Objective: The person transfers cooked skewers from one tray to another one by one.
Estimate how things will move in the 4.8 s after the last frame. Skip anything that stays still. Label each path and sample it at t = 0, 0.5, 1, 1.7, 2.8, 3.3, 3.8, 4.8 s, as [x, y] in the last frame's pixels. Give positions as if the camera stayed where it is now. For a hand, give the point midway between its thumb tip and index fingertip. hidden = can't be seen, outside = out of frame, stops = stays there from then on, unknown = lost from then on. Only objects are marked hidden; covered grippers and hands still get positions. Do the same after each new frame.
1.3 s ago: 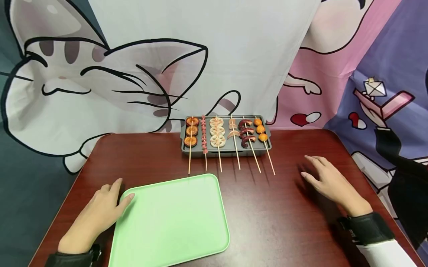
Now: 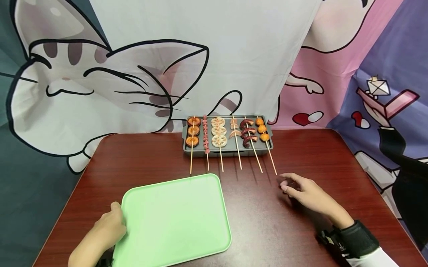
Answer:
light green plastic tray: [174, 220] [179, 219] [186, 218] [197, 215] [203, 212] [210, 208] [219, 205] [229, 201]
left hand: [115, 215] [122, 216] [131, 213] [143, 208] [149, 204] [158, 198] [168, 192] [179, 187]
right hand: [275, 181] [266, 188] [255, 190] [245, 191] [243, 195] [250, 192] [259, 192] [268, 189]

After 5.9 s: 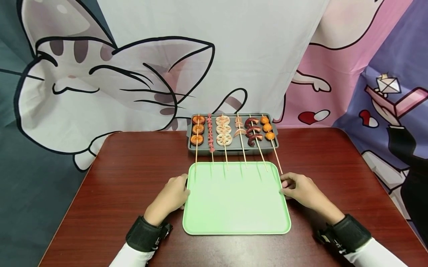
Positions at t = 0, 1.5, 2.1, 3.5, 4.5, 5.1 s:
skewer of three orange balls: [270, 136] [270, 136] [270, 136] [272, 137] [275, 150] [274, 163]
right hand: [274, 186] [276, 167] [270, 160] [269, 166] [271, 184] [272, 198]

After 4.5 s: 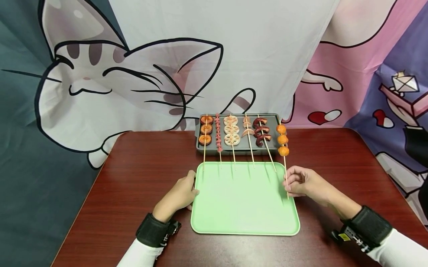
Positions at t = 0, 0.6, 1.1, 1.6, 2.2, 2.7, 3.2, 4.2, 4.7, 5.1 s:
skewer of three orange balls: [284, 151] [283, 163] [283, 173] [283, 181] [285, 190] [288, 195] stops
right hand: [280, 184] [280, 199] [282, 210] [283, 219] [287, 229] [291, 234] [294, 233] [292, 213] [287, 181] [280, 160]

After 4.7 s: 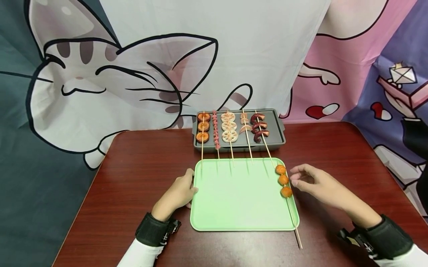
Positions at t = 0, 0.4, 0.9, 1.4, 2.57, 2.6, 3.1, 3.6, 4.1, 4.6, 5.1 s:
dark red octopus tentacle skewer: [262, 134] [262, 134] [262, 134] [262, 134] [263, 134] [263, 134] [263, 134] [263, 135] [266, 135] [267, 136] [268, 142]
right hand: [285, 177] [279, 156] [278, 153] [272, 154] [263, 155] [263, 155] [262, 156] [262, 157] [264, 159] [267, 164] [269, 172]

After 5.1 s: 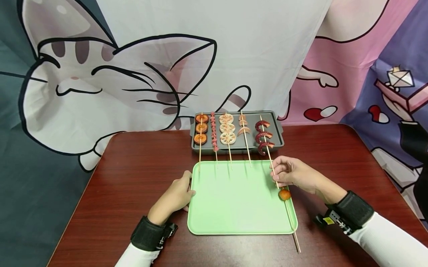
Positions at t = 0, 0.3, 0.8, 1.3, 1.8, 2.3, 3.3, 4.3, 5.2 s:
dark red octopus tentacle skewer: [267, 145] [268, 148] [271, 153] [271, 162] [271, 170] [272, 178] [273, 191] [270, 193] [271, 195]
right hand: [267, 175] [268, 178] [270, 185] [272, 195] [272, 206] [273, 214] [275, 228] [275, 229] [274, 234]

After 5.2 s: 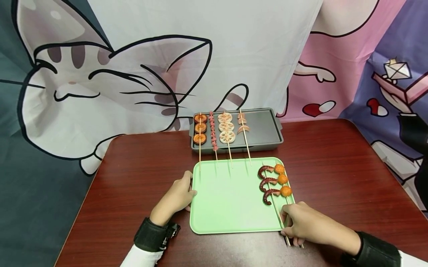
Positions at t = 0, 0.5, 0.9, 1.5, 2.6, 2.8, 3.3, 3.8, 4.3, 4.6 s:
right hand: [276, 231] [275, 225] [271, 207] [266, 168] [251, 152] [247, 152] [245, 152] stops

